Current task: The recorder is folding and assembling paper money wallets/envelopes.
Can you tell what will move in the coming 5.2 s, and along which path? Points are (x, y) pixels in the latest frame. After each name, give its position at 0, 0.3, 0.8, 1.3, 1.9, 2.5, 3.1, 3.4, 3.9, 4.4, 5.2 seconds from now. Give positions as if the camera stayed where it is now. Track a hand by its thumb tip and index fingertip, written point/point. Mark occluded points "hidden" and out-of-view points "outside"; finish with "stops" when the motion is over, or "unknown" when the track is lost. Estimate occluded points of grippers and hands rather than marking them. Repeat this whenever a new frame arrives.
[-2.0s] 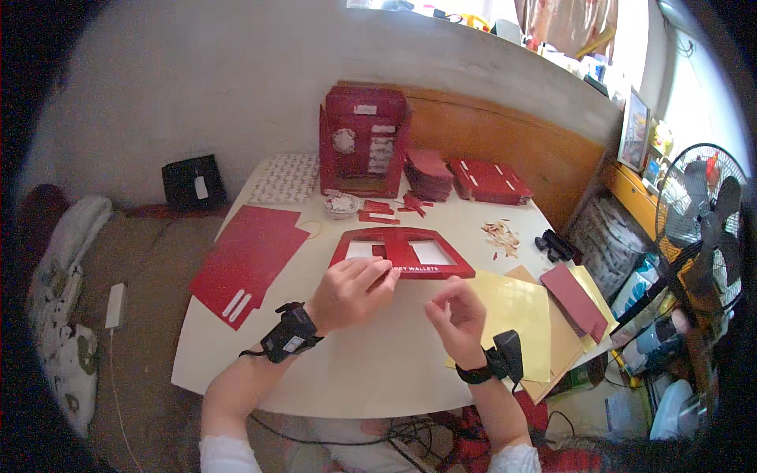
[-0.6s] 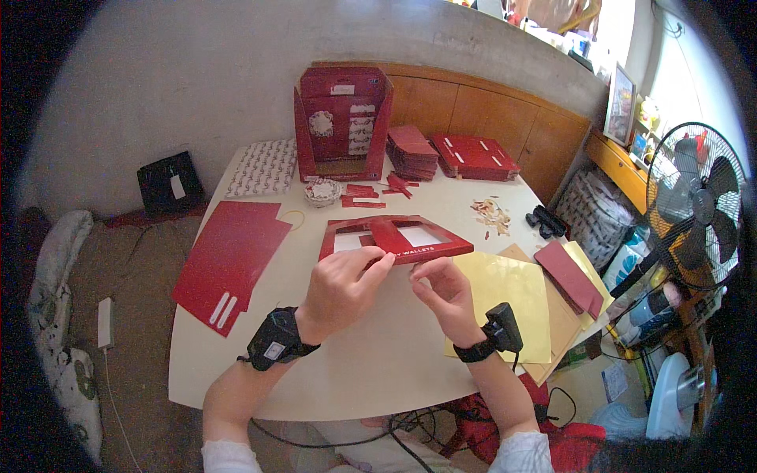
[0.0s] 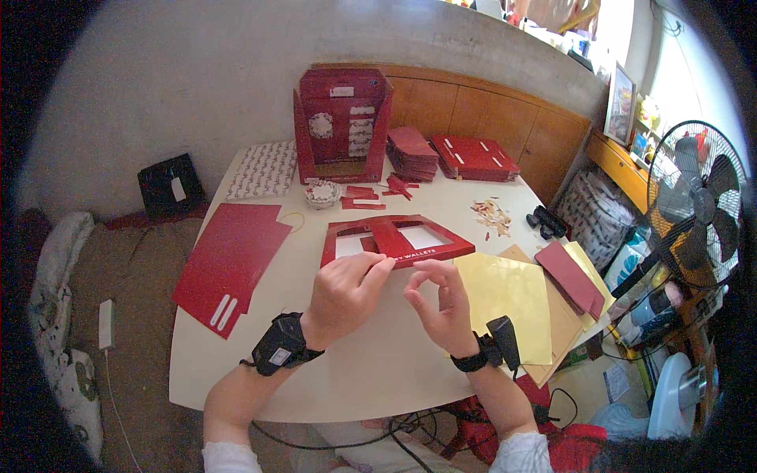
left hand: (382, 272)/(387, 260) (382, 272)/(386, 261) (387, 273)/(384, 270) (387, 276)/(386, 273) (386, 280)/(390, 274) (388, 284)/(396, 274) (390, 287)/(413, 271) (390, 284)/(411, 264) (389, 288)/(403, 275) stops
right hand: (407, 291)/(416, 275) (407, 287)/(431, 266) (411, 281)/(440, 274) stops

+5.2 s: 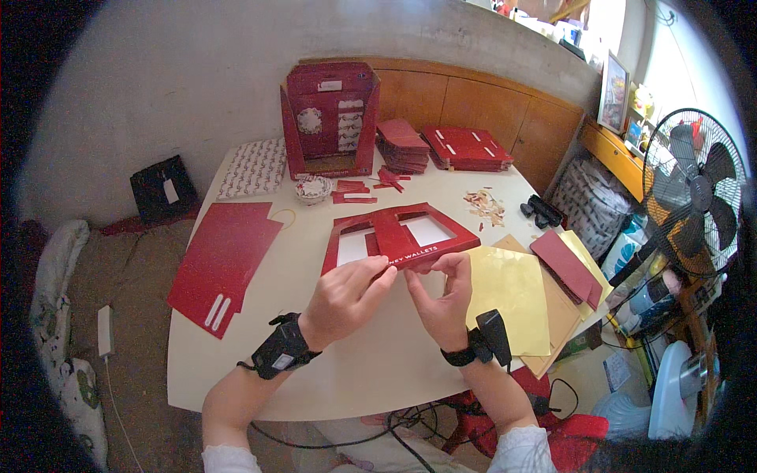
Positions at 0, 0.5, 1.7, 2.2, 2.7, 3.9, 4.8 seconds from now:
red money wallet box with windows: (397, 234) (398, 236) (387, 248) (379, 253) (374, 253) (357, 265) (350, 271)
glossy yellow backing sheet: (505, 296) (505, 296) (505, 296) (505, 296) (505, 296) (505, 296) (486, 307)
left hand: (380, 284)/(389, 268) (381, 286)/(389, 273) (375, 288)/(382, 281) (379, 290)/(378, 292) (381, 300)/(386, 292) (343, 312)/(350, 287) (366, 318)/(346, 286)
right hand: (408, 272)/(434, 262) (411, 272)/(436, 266) (422, 281)/(424, 285) (417, 293)/(419, 297) (412, 296)/(416, 302) (377, 314)/(389, 309) (474, 364)/(478, 313)

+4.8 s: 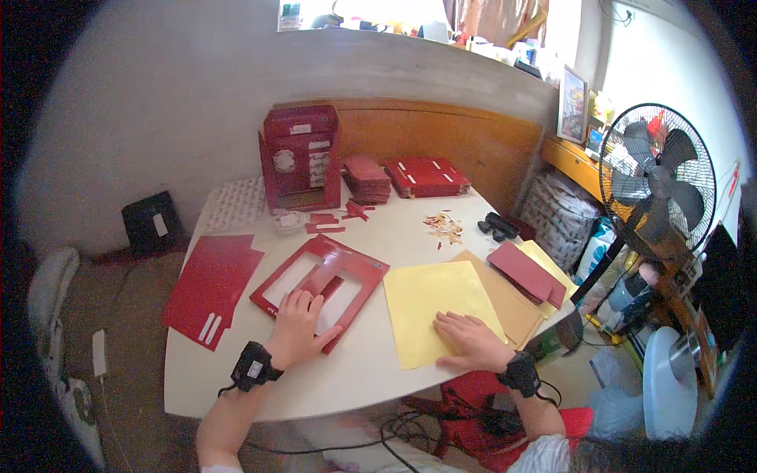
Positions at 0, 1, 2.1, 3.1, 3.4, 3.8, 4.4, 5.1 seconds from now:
red money wallet box with windows: (322, 289) (321, 288) (328, 293) (336, 280) (337, 279) (342, 275) stops
glossy yellow backing sheet: (441, 310) (434, 307) (492, 279) stops
red money wallet card with white back: (213, 294) (213, 294) (213, 294) (213, 294) (213, 292) (194, 226) (310, 292) (334, 320)
left hand: (338, 328)/(319, 302) (320, 288)/(316, 273) (335, 297)/(334, 271) (256, 275)/(227, 260) (253, 277)/(228, 272) (193, 250)/(202, 259) (259, 258)/(275, 265) (305, 297)/(309, 293)
right hand: (440, 365)/(440, 320) (461, 337)/(444, 330) (425, 297)/(419, 281) (354, 296)/(364, 267) (355, 294)/(368, 265) (353, 283)/(367, 250) (368, 268)/(357, 262) (372, 296)/(364, 284)

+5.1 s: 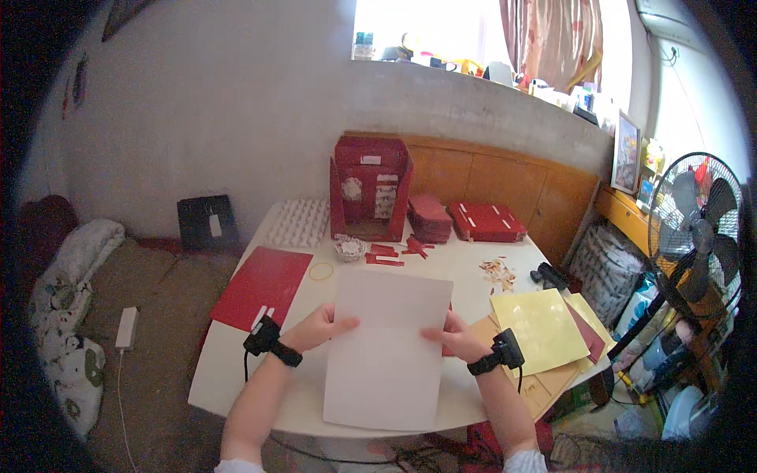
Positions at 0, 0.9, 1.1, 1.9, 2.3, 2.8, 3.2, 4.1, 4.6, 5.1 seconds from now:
red money wallet card with white back: (388, 349) (389, 398) (392, 401) (390, 408) (414, 387) (432, 377) (426, 370) (413, 345) (404, 327) (398, 327)
left hand: (358, 322)/(362, 319) (369, 354)/(380, 356) (385, 373)/(379, 383) (400, 359)/(381, 374) (406, 355)/(400, 376) (408, 357)/(405, 378) (393, 344)/(397, 365) (380, 364)/(392, 350) (371, 328)/(377, 319) (359, 328)/(367, 312)
right hand: (424, 331)/(416, 318) (426, 357)/(405, 361) (420, 355)/(398, 357) (401, 352)/(401, 355) (428, 333)/(430, 337) (449, 322)/(449, 324) (451, 316)/(449, 320) (462, 296)/(449, 304) (455, 306)/(443, 305) (438, 328)/(432, 325)

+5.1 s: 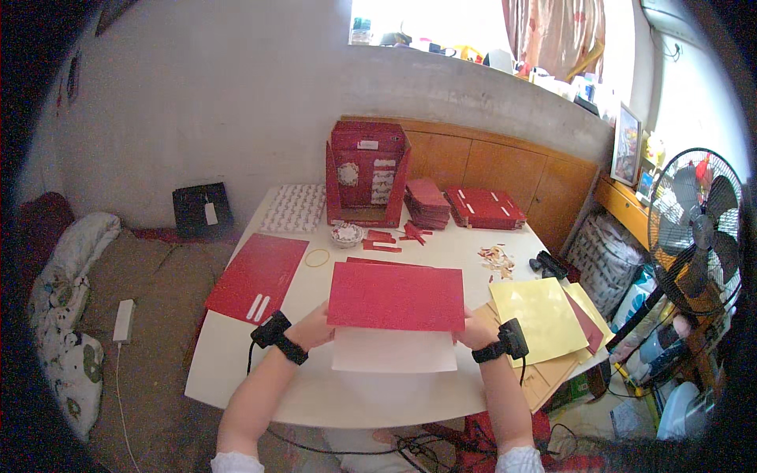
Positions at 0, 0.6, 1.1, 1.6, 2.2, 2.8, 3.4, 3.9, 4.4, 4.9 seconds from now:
red money wallet card with white back: (395, 315) (404, 358) (394, 373) (383, 395) (387, 390) (404, 361) (413, 349) (407, 353) (374, 314) (379, 321)
left hand: (355, 316)/(363, 300) (351, 322)/(386, 321) (381, 355)/(384, 367) (392, 345)/(393, 361) (387, 354)/(376, 372) (369, 340)/(367, 358) (357, 324)/(353, 354) (363, 314)/(372, 311) (370, 322)/(386, 310) (351, 291)/(385, 300)
right hand: (435, 317)/(429, 313) (447, 331)/(428, 330) (430, 320)/(412, 323) (399, 342)/(396, 351) (407, 337)/(405, 346) (432, 306)/(427, 316) (443, 297)/(436, 305) (439, 298)/(432, 307) (418, 311)/(401, 296) (379, 348)/(369, 315)

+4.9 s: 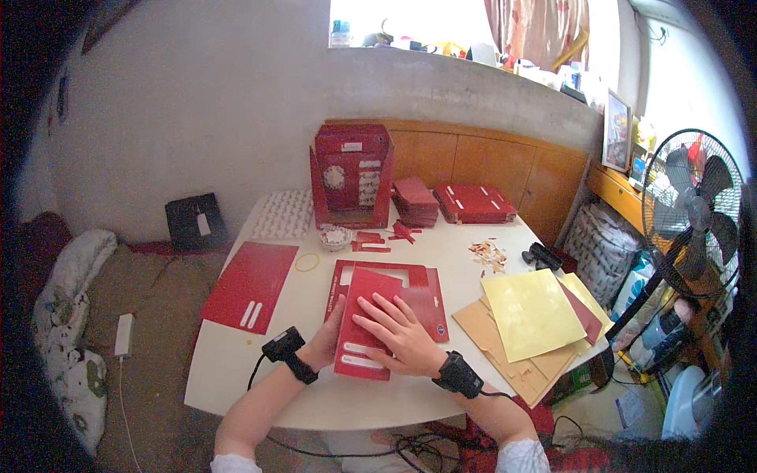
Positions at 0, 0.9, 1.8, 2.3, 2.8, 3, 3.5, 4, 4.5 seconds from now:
red money wallet card with white back: (368, 323) (382, 325) (371, 324) (374, 342) (374, 343) (375, 340) (385, 324) stops
left hand: (339, 293)/(374, 301) (340, 294)/(388, 313) (364, 312)/(371, 307) (368, 318)/(376, 314) (370, 318)/(377, 317) (358, 308)/(365, 313) (278, 290)/(250, 278) (283, 290)/(258, 284) (281, 284)/(271, 295)
right hand: (369, 350)/(357, 317) (373, 345)/(367, 311) (405, 306)/(403, 289) (388, 326)/(377, 321) (386, 330)/(377, 326) (387, 327)/(380, 325) (399, 307)/(396, 311) stops

